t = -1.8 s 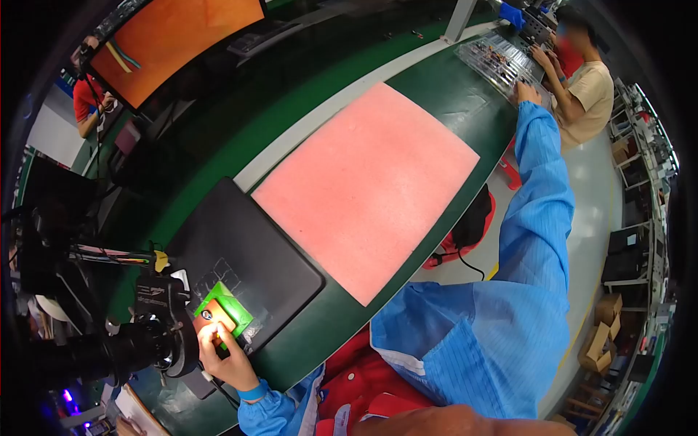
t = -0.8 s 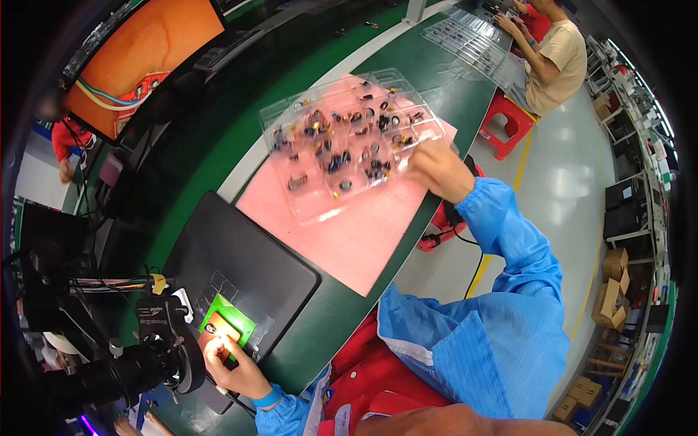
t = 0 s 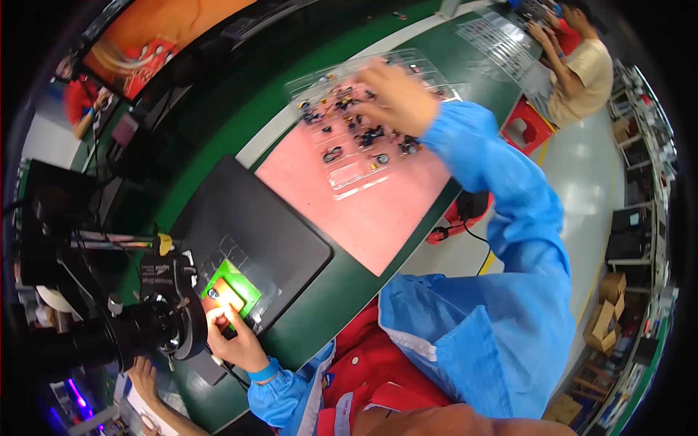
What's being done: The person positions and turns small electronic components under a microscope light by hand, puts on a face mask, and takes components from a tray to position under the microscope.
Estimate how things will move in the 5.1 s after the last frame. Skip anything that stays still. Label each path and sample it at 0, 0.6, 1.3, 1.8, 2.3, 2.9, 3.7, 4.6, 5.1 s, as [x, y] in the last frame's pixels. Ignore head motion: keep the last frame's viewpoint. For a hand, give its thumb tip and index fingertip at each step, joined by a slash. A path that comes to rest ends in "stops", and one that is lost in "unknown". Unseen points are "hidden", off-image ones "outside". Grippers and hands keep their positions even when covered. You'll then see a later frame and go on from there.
small red circuit board with wired speaker: [216, 299] [220, 308] [220, 302] [219, 304] [214, 317] [173, 339] [137, 357] hidden hidden
left hand: [227, 309]/[224, 314] [227, 311]/[227, 316] [230, 309]/[227, 314] [227, 310]/[227, 317] [219, 313]/[220, 317] [152, 348]/[145, 346] [233, 311]/[220, 305] [194, 341]/[191, 332] [220, 317]/[206, 316]
right hand: [357, 109]/[358, 79] [301, 103]/[327, 81] [325, 95]/[326, 80] [333, 81]/[341, 74] [375, 78]/[376, 78] [340, 105]/[337, 105] [214, 267]/[208, 257] [259, 339]/[247, 339] [215, 312]/[210, 302]

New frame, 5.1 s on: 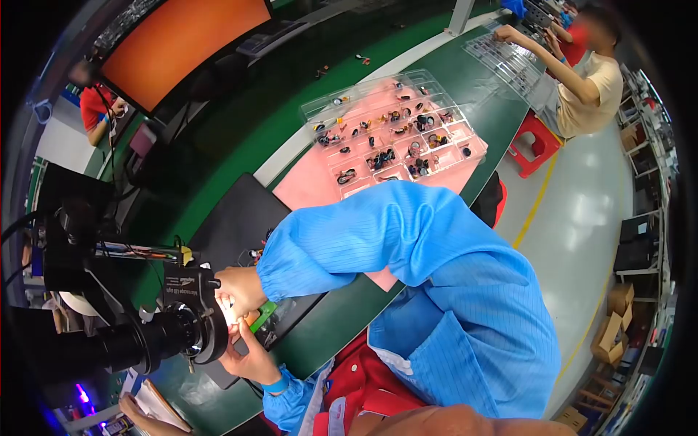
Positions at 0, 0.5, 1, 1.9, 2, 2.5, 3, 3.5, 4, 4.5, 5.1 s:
left hand: [238, 325]/[224, 324] [235, 321]/[222, 320] [239, 322]/[228, 320] [242, 321]/[223, 312] [237, 327]/[221, 316] [219, 346]/[202, 343] [250, 322]/[233, 319] [248, 326]/[234, 322] [231, 343]/[208, 341] [242, 320]/[230, 319] [246, 322]/[233, 319]
right hand: [233, 321]/[228, 311] [233, 324]/[231, 311] [257, 296]/[236, 277] [234, 270]/[236, 265] [233, 260]/[235, 258] [236, 314]/[218, 310] [224, 214]/[214, 203] [250, 139]/[247, 138] [229, 331]/[209, 314] [240, 311]/[231, 303] [289, 110]/[288, 105]

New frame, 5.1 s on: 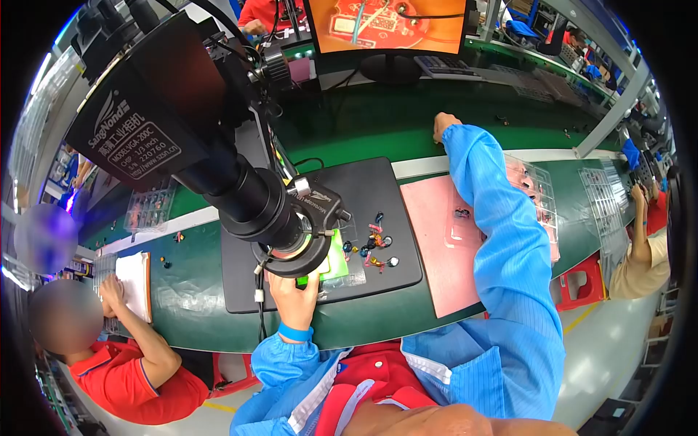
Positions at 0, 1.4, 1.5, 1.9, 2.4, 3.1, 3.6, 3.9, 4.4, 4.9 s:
small red circuit board with wired speaker: hidden [311, 277] [310, 279] [314, 279] [310, 276] [288, 282] [189, 256] [173, 257] hidden hidden
small red circuit board with wired speaker: hidden hidden hidden hidden hidden hidden hidden [318, 275] [298, 280] [299, 278]
left hand: [311, 269]/[304, 259] [311, 277]/[307, 265] [312, 277]/[307, 265] [313, 279]/[310, 266] [310, 282]/[316, 271] [283, 292]/[285, 280] [193, 268]/[185, 253] [312, 280]/[301, 269] [309, 272]/[300, 262] [310, 271]/[302, 263]
right hand: [438, 136]/[439, 132] [323, 275]/[316, 275] [325, 275]/[320, 276] [329, 276]/[324, 275] [323, 277]/[322, 272] [324, 265]/[338, 257] [320, 263]/[307, 255] [317, 272]/[304, 259] [347, 261]/[341, 247] [339, 252]/[336, 253]

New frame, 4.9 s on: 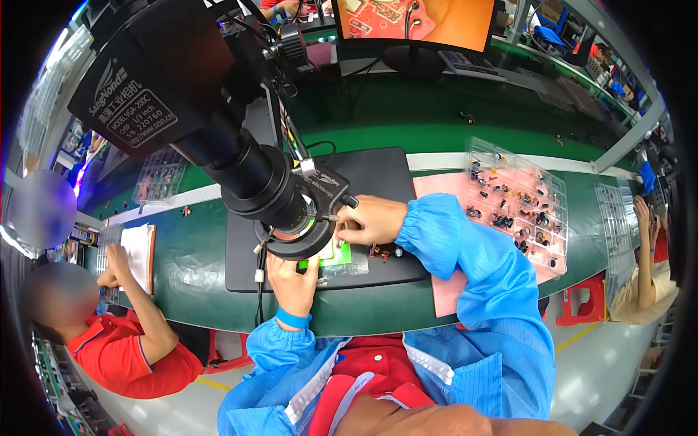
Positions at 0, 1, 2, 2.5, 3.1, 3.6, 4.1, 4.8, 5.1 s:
small red circuit board with wired speaker: [302, 262] [180, 241] stops
small red circuit board with wired speaker: hidden hidden [300, 264] [302, 263] [171, 227] stops
left hand: [314, 256]/[306, 247] [315, 255]/[305, 247] [312, 256]/[305, 249] [312, 256]/[304, 246] [257, 254]/[247, 237] [312, 259]/[304, 251] [315, 258]/[306, 247] [264, 257]/[251, 246] [326, 261]/[310, 246]
right hand: [344, 240]/[341, 240] [325, 252]/[306, 240] [437, 124]/[434, 119] [335, 230]/[336, 222] [309, 253]/[301, 235] [347, 241]/[327, 209] [358, 242]/[355, 227] [326, 233]/[313, 215] [328, 250]/[310, 223]

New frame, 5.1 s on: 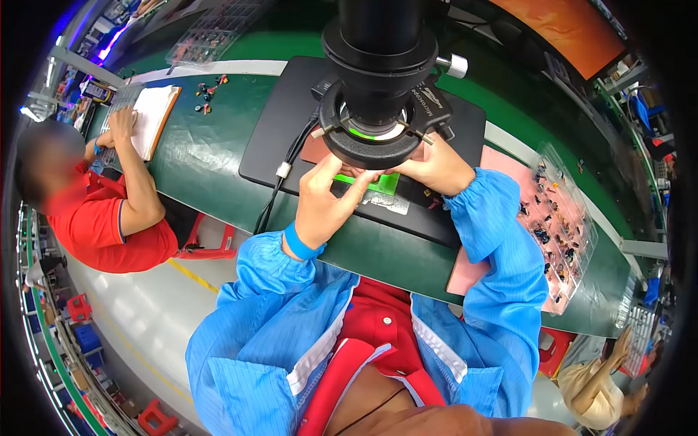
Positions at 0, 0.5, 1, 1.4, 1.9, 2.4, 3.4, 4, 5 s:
left hand: [375, 183]/[365, 158] [371, 175]/[361, 164] [356, 170]/[357, 166] [349, 170]/[349, 160] [352, 170]/[351, 160] [227, 116]/[223, 109] [354, 170]/[350, 158] [356, 167]/[354, 152] [356, 166]/[344, 132]
right hand: [383, 172]/[372, 134] [379, 173]/[372, 133] [380, 173]/[373, 148] [440, 167]/[446, 140] [438, 165]/[434, 159] [422, 142]/[416, 138] [433, 164]/[439, 152] [530, 122]/[529, 121] [371, 153]/[363, 129]

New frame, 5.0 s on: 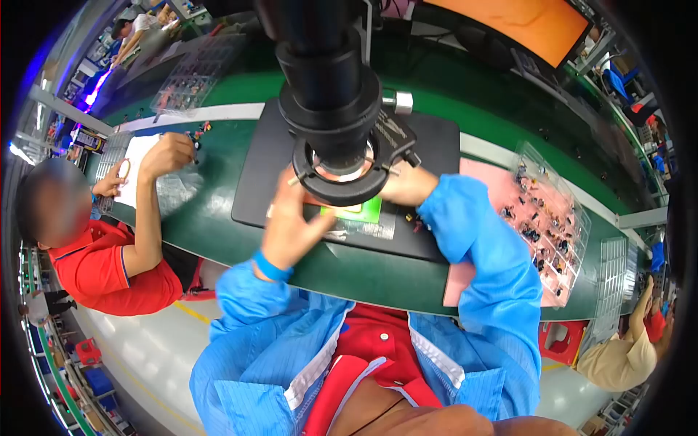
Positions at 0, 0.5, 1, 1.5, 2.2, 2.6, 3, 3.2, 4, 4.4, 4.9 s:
small red circuit board with wired speaker: hidden [321, 220] [336, 217] [332, 216] [323, 212] [247, 197] [179, 184] [179, 184] hidden hidden hidden
small red circuit board with wired speaker: hidden hidden hidden hidden [388, 184] [385, 182] [365, 197] [365, 208] hidden hidden hidden
left hand: [336, 202]/[321, 172] [339, 205]/[335, 190] [355, 210]/[346, 198] [343, 207]/[337, 193] [331, 203]/[325, 193] [224, 169]/[216, 155] [356, 207]/[349, 197] [353, 211]/[352, 201] [297, 213]/[297, 196] [358, 319]/[360, 309] [317, 279]/[320, 266]
right hand: [350, 186]/[340, 164] [351, 193]/[347, 182] [354, 188]/[349, 172] [360, 189]/[360, 183] [388, 194]/[386, 183] [384, 178]/[382, 174] [363, 192]/[351, 171] [356, 192]/[353, 175] [401, 412]/[376, 404] [405, 332]/[395, 323] [414, 321]/[412, 325]

